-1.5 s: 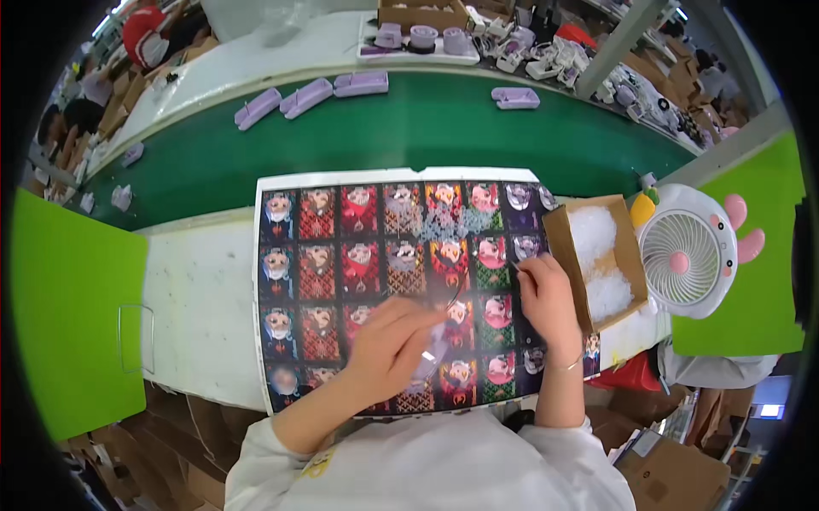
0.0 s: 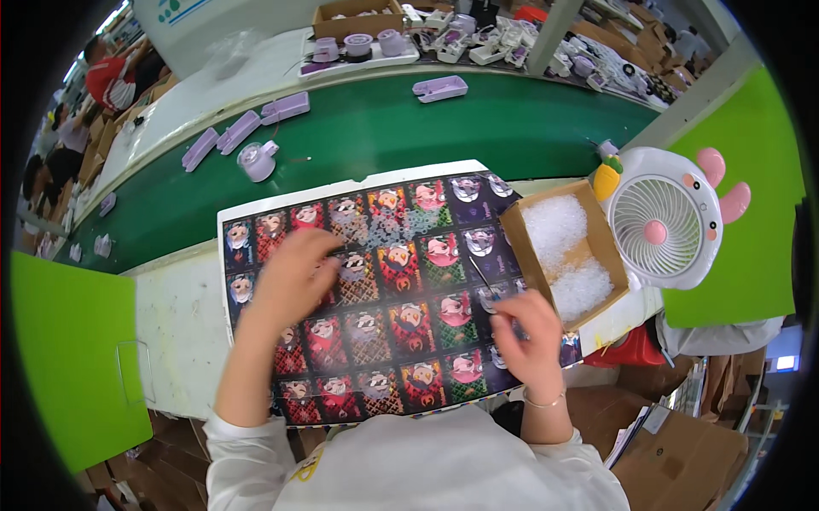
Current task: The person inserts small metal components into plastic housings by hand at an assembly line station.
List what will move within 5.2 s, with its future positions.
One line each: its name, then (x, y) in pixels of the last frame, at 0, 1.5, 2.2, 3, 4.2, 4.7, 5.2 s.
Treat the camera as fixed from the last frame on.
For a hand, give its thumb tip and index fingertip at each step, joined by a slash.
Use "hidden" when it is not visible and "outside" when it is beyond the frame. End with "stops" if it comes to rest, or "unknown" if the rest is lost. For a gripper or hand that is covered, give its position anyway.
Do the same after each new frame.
lilac round plastic housing with wires: (609, 152) (609, 152) (601, 156) (391, 283) hidden hidden hidden
left hand: (333, 265)/(335, 245) (375, 290)/(379, 285) (381, 292)/(384, 286) (366, 291)/(377, 273) (397, 355)/(402, 350) (402, 351)/(404, 335) (414, 352)/(412, 336)
right hand: (498, 318)/(498, 307) (470, 355)/(462, 333) (577, 142)/(589, 142) (415, 309)/(385, 253) (411, 245)/(413, 243) (417, 347)/(413, 338) (442, 348)/(438, 342)

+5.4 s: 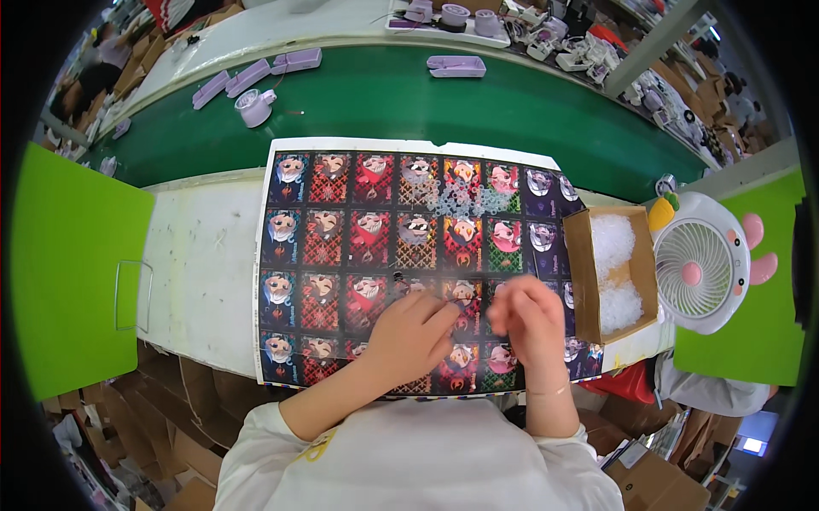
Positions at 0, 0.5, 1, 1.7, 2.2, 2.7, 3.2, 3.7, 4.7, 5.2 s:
lilac round plastic housing with wires: hidden (434, 334) (443, 350) (457, 350) (468, 334) (459, 338) (461, 332) (461, 338) (462, 334) (453, 328)
thin metal pick with blue handle: (537, 284) (537, 284) (537, 284) (537, 284) (537, 284) (537, 284) (521, 286) (475, 326) (526, 316) (550, 310)
left hand: (443, 336)/(451, 314) (413, 352)/(434, 330) (413, 333)/(428, 317) (426, 326)/(438, 310) (454, 317)/(467, 297) (458, 320)/(472, 294) (458, 318)/(476, 296) (461, 321)/(474, 298) (462, 312)/(473, 299) (429, 311)/(440, 302)
right hand: (506, 298)/(496, 297) (401, 280)/(400, 269) (644, 389)/(645, 388) (729, 400)/(730, 400) (486, 334)/(487, 320) (474, 325)/(467, 310) (506, 308)/(511, 309) (479, 331)/(476, 319) (514, 307)/(503, 299) (490, 325)/(475, 305)

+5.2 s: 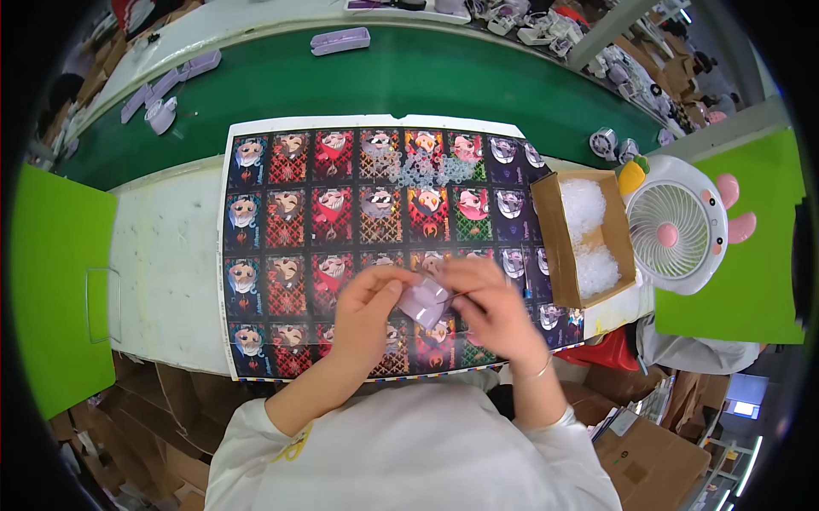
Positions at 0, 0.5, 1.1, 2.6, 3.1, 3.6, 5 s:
lilac round plastic housing with wires: (425, 300) (395, 279) hidden (444, 316) (445, 313) (448, 312) (456, 310)
thin metal pick with blue handle: (526, 276) hidden hidden (522, 279) (457, 304) (460, 305) hidden
left hand: (399, 286)/(409, 276) (425, 297)/(438, 288) (447, 293)/(457, 275) (435, 305)/(455, 276) (437, 298)/(453, 269) (442, 296)/(450, 271) (439, 296)/(455, 281)
right hand: (464, 296)/(446, 275) (459, 147)/(462, 146) (468, 291)/(468, 282) (500, 277)/(503, 271) (459, 316)/(466, 311) (458, 312)/(461, 309) (468, 273)/(463, 266)

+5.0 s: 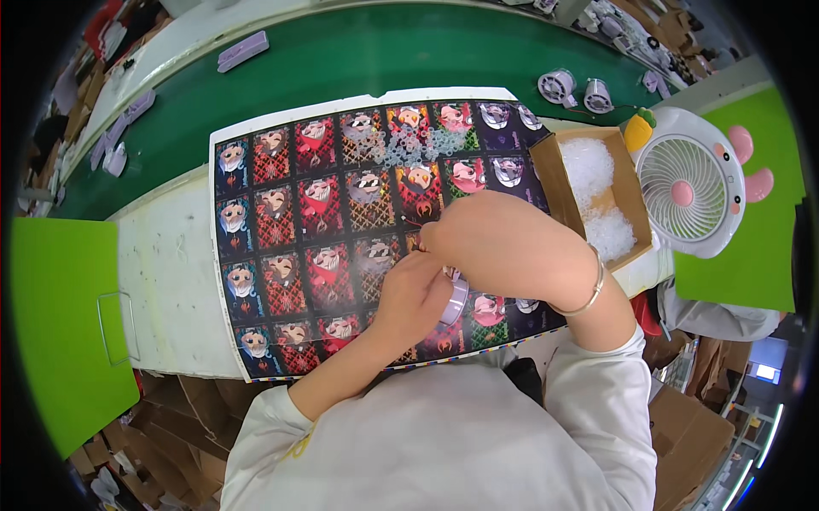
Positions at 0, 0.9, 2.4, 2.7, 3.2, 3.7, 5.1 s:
lilac round plastic housing with wires: (450, 296) (264, 75) (168, 131) stops
lilac round plastic housing with wires: (557, 87) (544, 82) hidden hidden (364, 272) (378, 281) (386, 272)
left hand: (440, 277)/(456, 261) (294, 75)/(281, 75) (415, 285)/(418, 264) (412, 283)/(418, 258) (391, 267)/(393, 245) (397, 266)/(407, 235) (395, 255)/(407, 232)
right hand: (464, 253)/(459, 246) (536, 79)/(546, 63) (422, 289)/(425, 275) (425, 280)/(425, 268) (449, 239)/(443, 240) (418, 259)/(400, 249) (430, 262)/(422, 250)

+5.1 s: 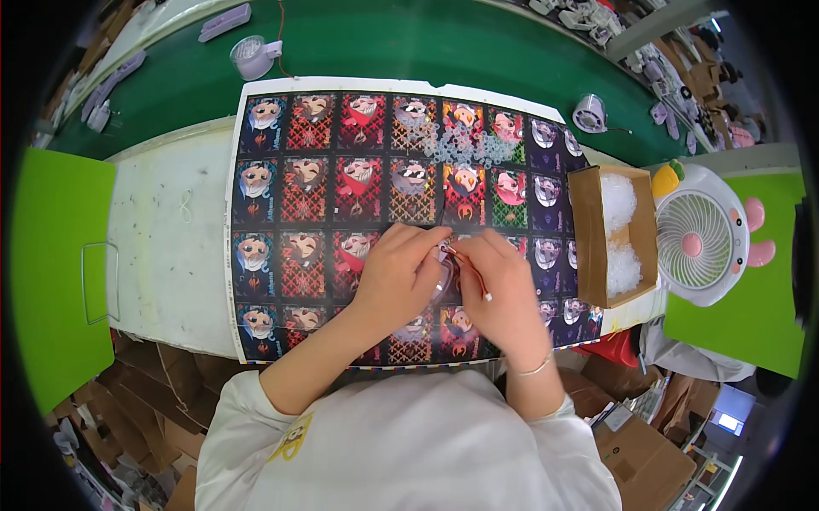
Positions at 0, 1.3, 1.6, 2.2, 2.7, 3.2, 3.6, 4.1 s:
lilac round plastic housing with wires: (440, 272) hidden hidden hidden (489, 285) (476, 299) (479, 285) (476, 285)
thin metal pick with blue handle: (542, 195) (542, 195) (542, 195) (542, 195) (542, 195) (542, 195) (544, 193) (485, 284)
left hand: (430, 252)/(446, 231) (457, 315)/(478, 295) (476, 303)/(495, 272) (469, 299)/(485, 280) (458, 277)/(482, 254) (465, 277)/(481, 256) (462, 274)/(488, 256) (465, 274)/(480, 251)
right hand: (466, 266)/(462, 253) (502, 213)/(506, 207) (484, 309)/(495, 291) (487, 287)/(494, 283) (533, 267)/(539, 264) (480, 278)/(478, 266) (531, 203)/(531, 194) (484, 291)/(488, 283)

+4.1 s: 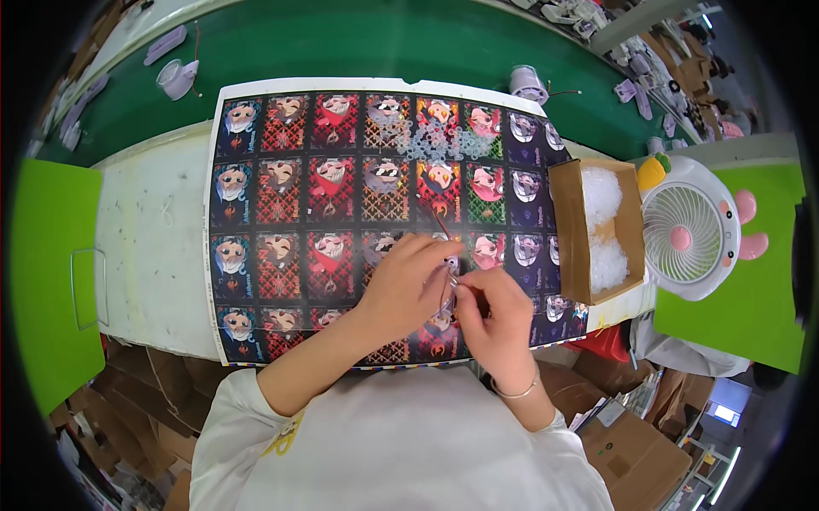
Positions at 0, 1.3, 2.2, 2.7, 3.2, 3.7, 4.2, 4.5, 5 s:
lilac round plastic housing with wires: (445, 284) (300, 52) (243, 54) stops
lilac round plastic housing with wires: (527, 84) (514, 73) (408, 268) hidden hidden hidden (418, 278) (420, 280) (423, 273)
thin metal pick with blue handle: (457, 282) (540, 228) (540, 228) (540, 228) (540, 228) (540, 228) (540, 228) (540, 228) (462, 257)
left hand: (443, 272)/(458, 248) (326, 44)/(327, 37) (409, 291)/(421, 246) (432, 309)/(442, 288) (443, 296)/(449, 280) (448, 296)/(459, 282) (424, 266)/(434, 242) (424, 268)/(435, 243) (419, 263)/(437, 238)
right hand: (462, 289)/(465, 281) (494, 86)/(515, 70) (484, 174)/(487, 165) (483, 230)/(492, 223) (464, 307)/(478, 304) (482, 291)/(480, 274) (438, 264)/(436, 248) (443, 273)/(435, 260) (472, 265)/(474, 262)

